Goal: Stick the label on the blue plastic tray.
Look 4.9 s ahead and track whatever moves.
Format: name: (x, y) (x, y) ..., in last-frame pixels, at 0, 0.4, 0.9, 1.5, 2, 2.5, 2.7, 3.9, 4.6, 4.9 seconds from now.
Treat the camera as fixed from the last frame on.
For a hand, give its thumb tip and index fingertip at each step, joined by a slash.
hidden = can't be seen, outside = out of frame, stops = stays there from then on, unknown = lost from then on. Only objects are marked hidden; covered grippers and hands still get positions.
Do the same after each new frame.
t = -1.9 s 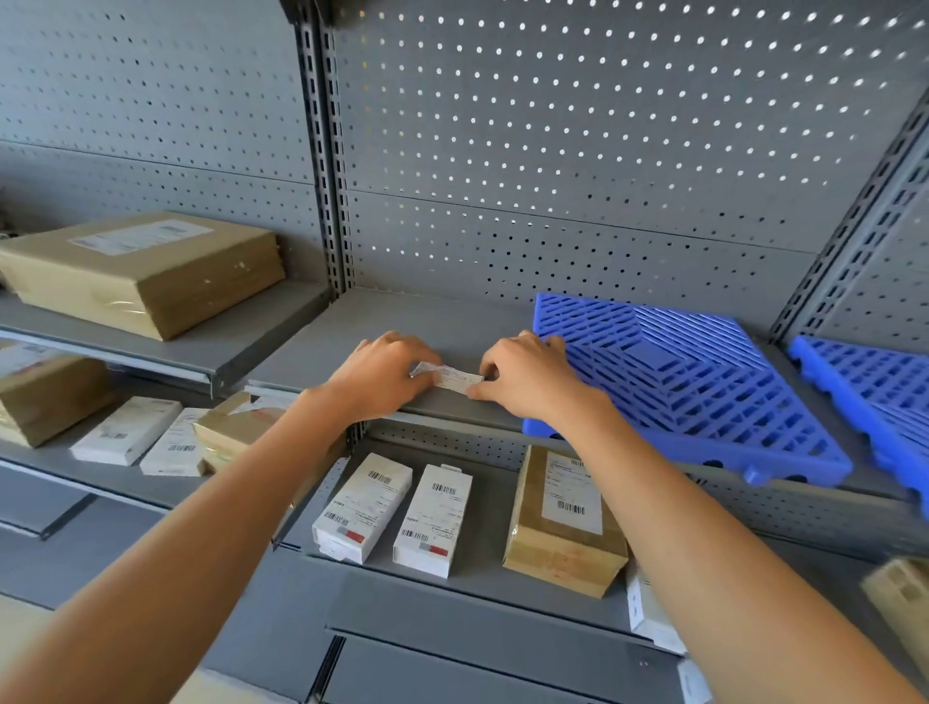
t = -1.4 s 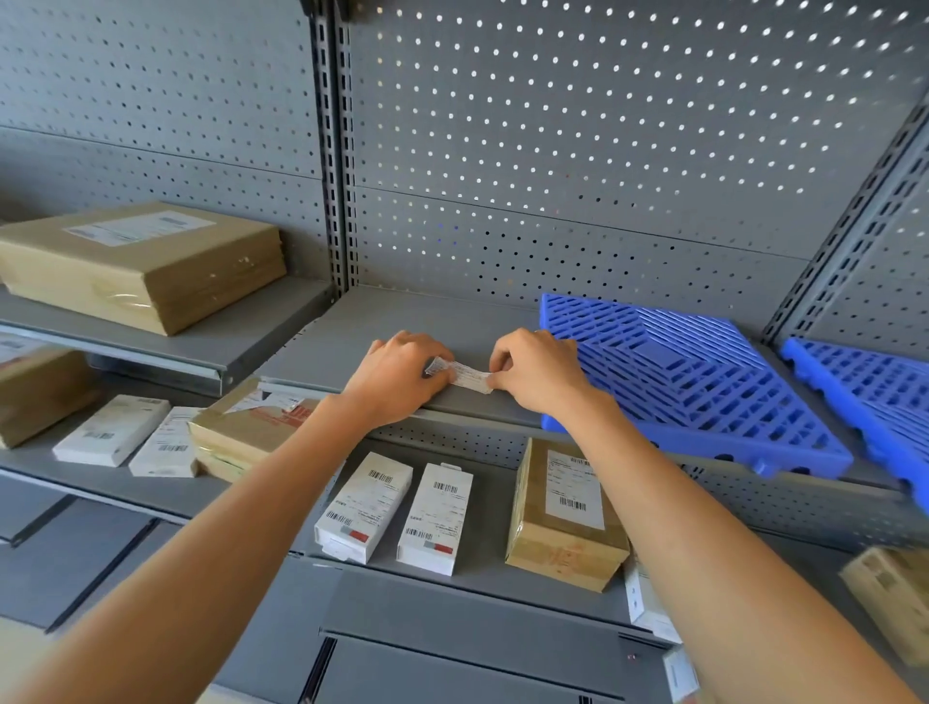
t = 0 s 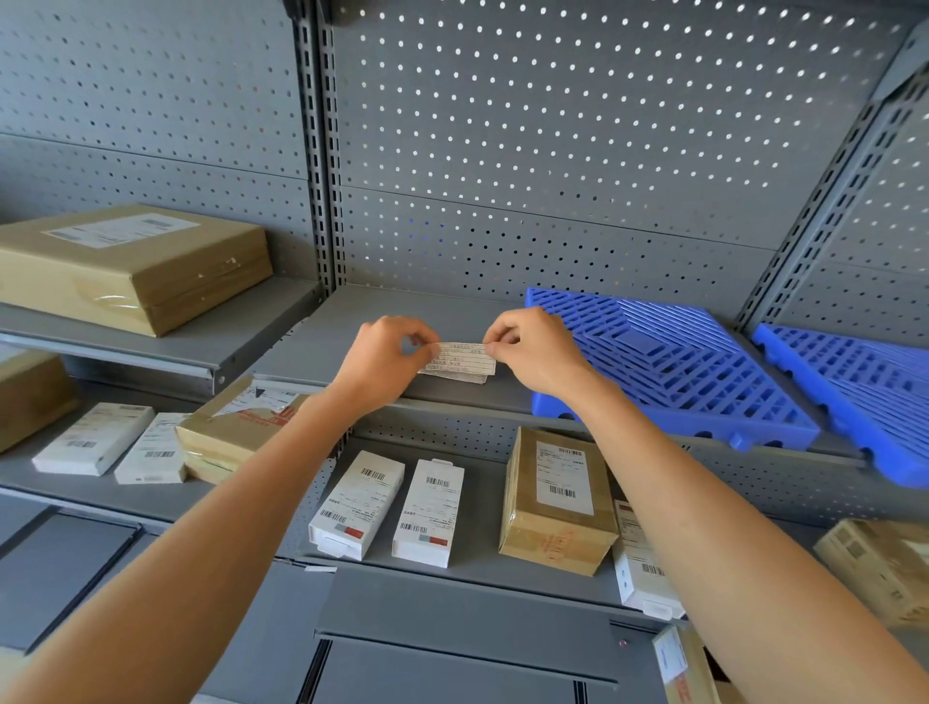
white paper label: (460, 359) (555, 352) (679, 389) (675, 397) stops
white paper label: (459, 376) (459, 376) (459, 376) (459, 376) (459, 376) (459, 376) (459, 376) (448, 370) (444, 354) (461, 347)
left hand: (434, 343)/(436, 346) (526, 334)/(528, 333) (646, 374)/(650, 371) (638, 385)/(649, 382) (618, 361)/(624, 371) (484, 339)/(490, 347) (429, 346)/(439, 351) (429, 362)/(432, 347) (422, 344)/(429, 328) (439, 334)/(442, 328)
right hand: (485, 347)/(483, 350) (587, 344)/(586, 348) (711, 379)/(704, 376) (704, 389)/(700, 386) (705, 361)/(690, 367) (562, 345)/(550, 353) (500, 347)/(492, 352) (474, 354)/(463, 358) (471, 338)/(461, 340) (491, 334)/(479, 333)

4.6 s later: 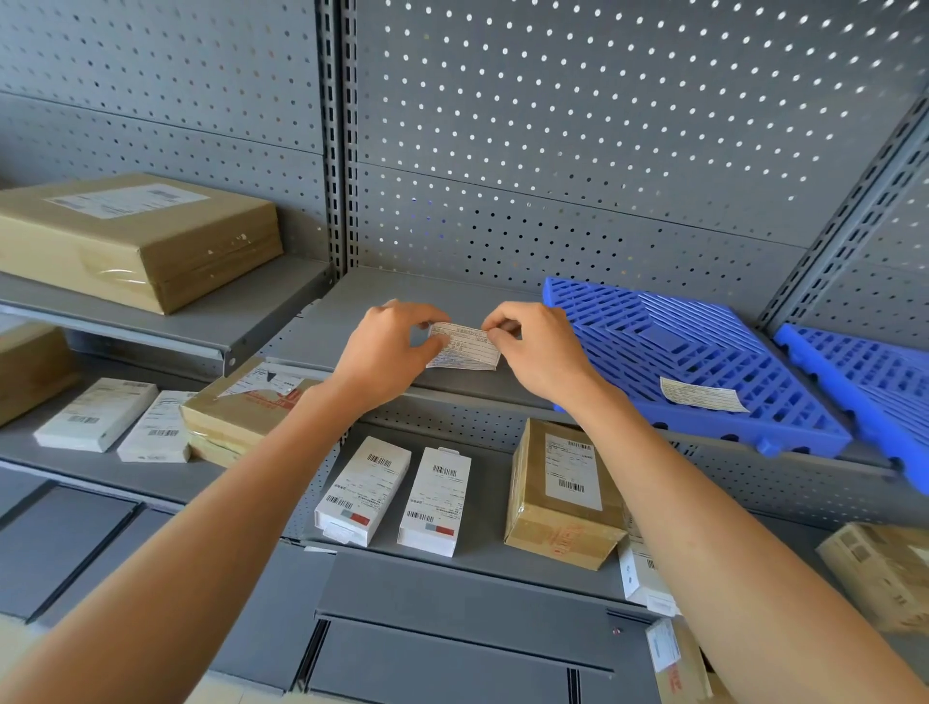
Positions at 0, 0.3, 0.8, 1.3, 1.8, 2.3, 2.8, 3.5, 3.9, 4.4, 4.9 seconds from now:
white paper label: (464, 344) (484, 338) (640, 353) outside outside outside outside stops
left hand: (442, 333)/(449, 316) (461, 324)/(465, 317) (595, 334)/(599, 335) (897, 429)/(894, 426) outside outside outside outside outside (748, 357)/(734, 340) (485, 326)/(485, 317)
right hand: (493, 328)/(482, 330) (515, 326)/(503, 323) (679, 341)/(667, 339) outside outside outside outside outside outside (801, 361)/(776, 338) (554, 330)/(544, 317)

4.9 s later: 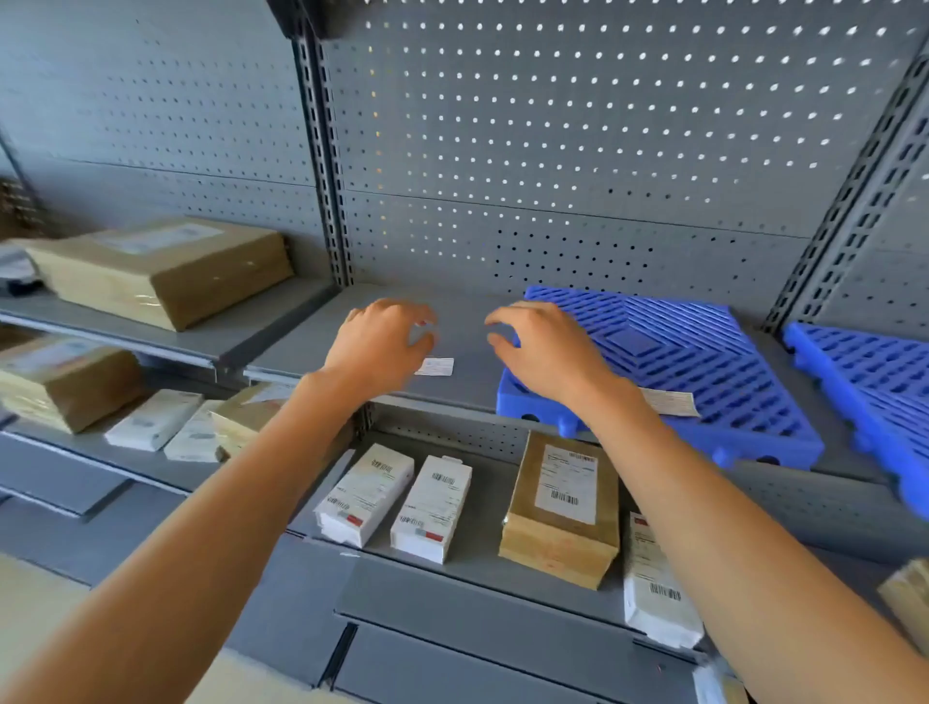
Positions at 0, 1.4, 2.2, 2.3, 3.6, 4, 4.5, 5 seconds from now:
white paper label: (433, 366) (426, 343) (783, 411) (881, 451) outside outside outside outside
left hand: (429, 333)/(435, 324) (408, 330)/(411, 330) (724, 381)/(727, 382) (810, 413)/(812, 415) outside outside outside outside
right hand: (494, 334)/(491, 322) (455, 343)/(451, 346) (817, 397)/(801, 391) (924, 436)/(903, 428) outside outside outside outside

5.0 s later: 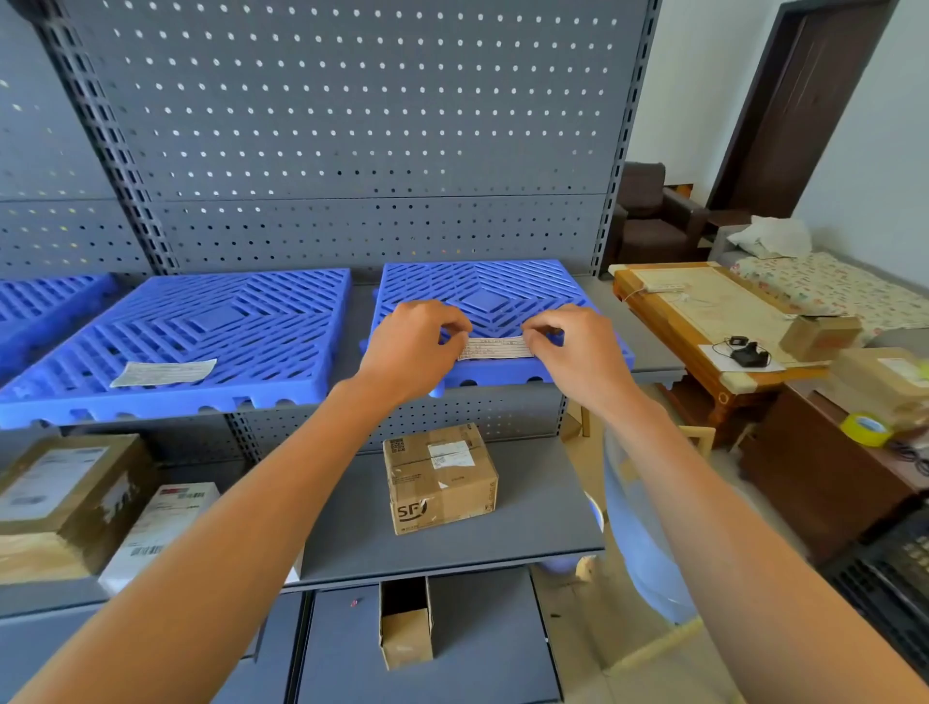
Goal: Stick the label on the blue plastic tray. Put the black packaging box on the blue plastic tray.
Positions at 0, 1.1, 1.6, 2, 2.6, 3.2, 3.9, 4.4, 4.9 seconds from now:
left hand: (460, 330)/(467, 328) (15, 379)/(12, 344) outside unknown
right hand: (528, 332)/(521, 329) (100, 356)/(89, 323) outside unknown

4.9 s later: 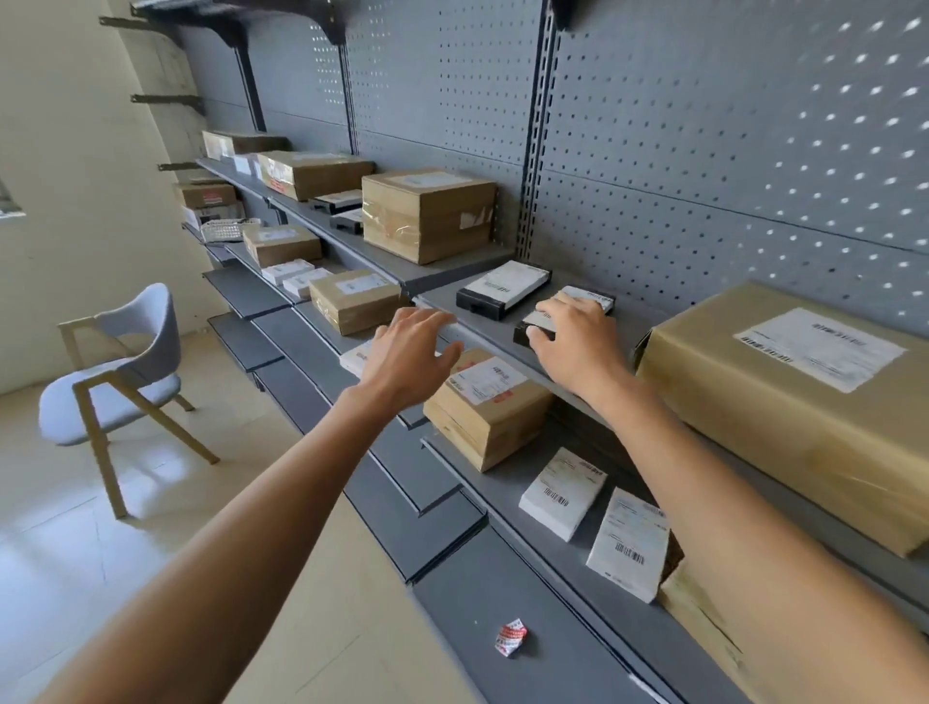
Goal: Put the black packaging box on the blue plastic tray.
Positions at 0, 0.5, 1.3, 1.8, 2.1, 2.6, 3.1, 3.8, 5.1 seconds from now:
black packaging box with white label: (504, 287) (504, 287) (496, 282) (489, 279) (504, 248) (654, 329) outside hidden hidden
black packaging box with white label: (570, 306) (570, 306) (559, 314) (549, 310) (575, 268) (844, 434) hidden hidden hidden
left hand: (462, 340)/(453, 314) (509, 296)/(517, 283) (481, 304)/(491, 282) (464, 302)/(482, 281) (470, 281)/(490, 263) (586, 386)/(624, 359) outside unknown
right hand: (533, 325)/(544, 316) (519, 316)/(549, 308) (508, 330)/(545, 319) (510, 331)/(533, 319) (528, 305)/(558, 286) (735, 498)/(791, 476) unknown

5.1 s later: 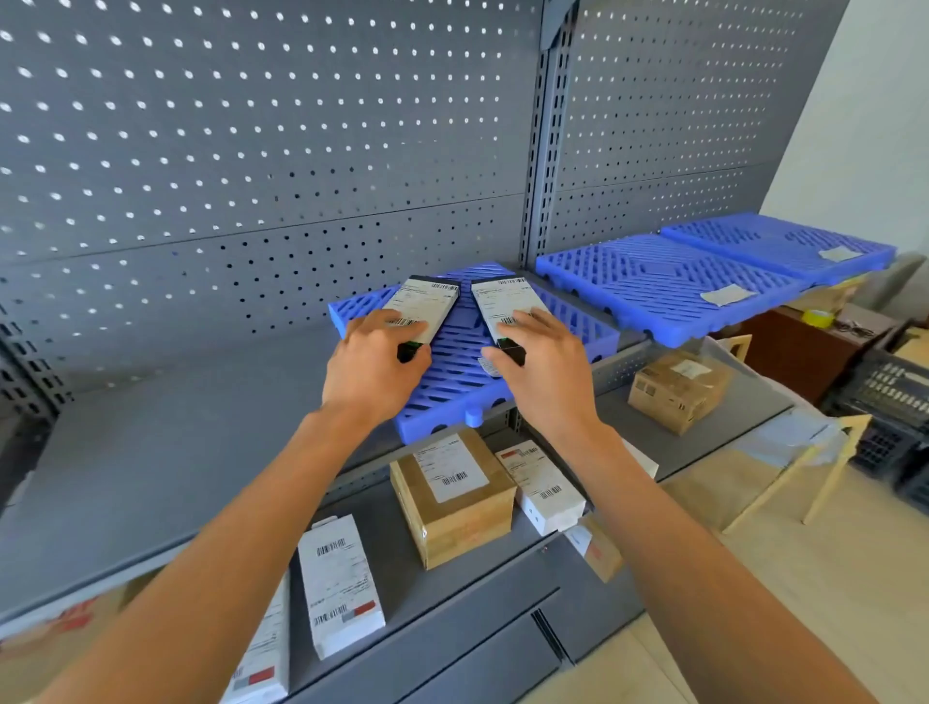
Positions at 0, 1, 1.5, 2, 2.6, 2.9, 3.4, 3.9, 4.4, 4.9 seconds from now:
left hand: (423, 347)/(421, 322) (308, 367)/(297, 335) outside unknown
right hand: (490, 354)/(503, 337) (364, 361)/(365, 348) outside outside unknown

